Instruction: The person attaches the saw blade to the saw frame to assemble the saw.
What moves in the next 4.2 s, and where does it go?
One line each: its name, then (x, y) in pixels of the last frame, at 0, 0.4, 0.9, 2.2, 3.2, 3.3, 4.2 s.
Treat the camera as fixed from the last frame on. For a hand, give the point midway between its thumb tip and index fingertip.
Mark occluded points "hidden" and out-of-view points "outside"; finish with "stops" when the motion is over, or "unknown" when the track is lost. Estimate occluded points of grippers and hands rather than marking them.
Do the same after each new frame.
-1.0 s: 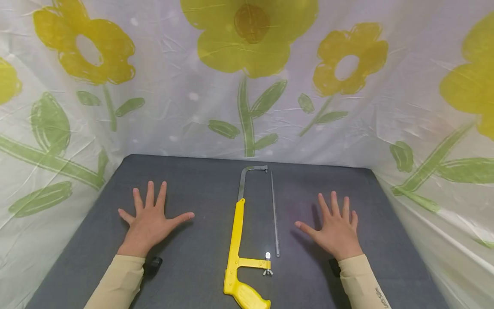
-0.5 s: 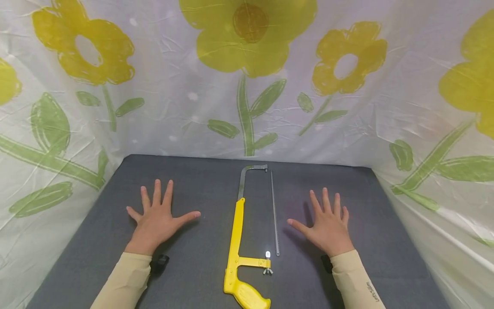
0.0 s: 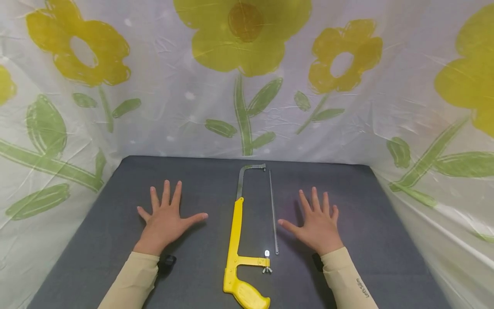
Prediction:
left hand: (188, 197) (203, 200) (219, 203) (239, 212) (237, 221) stops

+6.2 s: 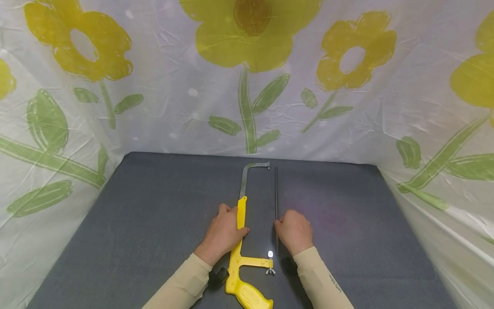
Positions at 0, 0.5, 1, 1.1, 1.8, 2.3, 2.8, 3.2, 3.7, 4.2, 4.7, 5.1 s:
right hand: (274, 227) (274, 224) (274, 222) (274, 223) (274, 219) (270, 218) (269, 218) (267, 220) stops

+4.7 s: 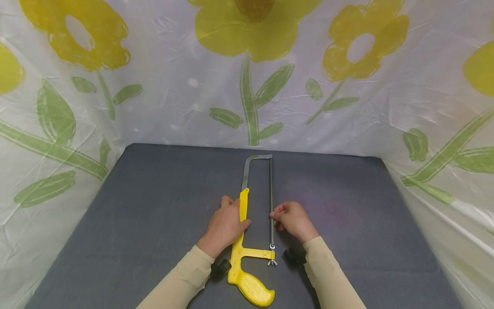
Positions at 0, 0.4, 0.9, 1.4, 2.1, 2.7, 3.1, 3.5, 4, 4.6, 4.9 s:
right hand: (268, 215) (268, 216) (270, 219) (271, 220) (273, 221) (279, 267) stops

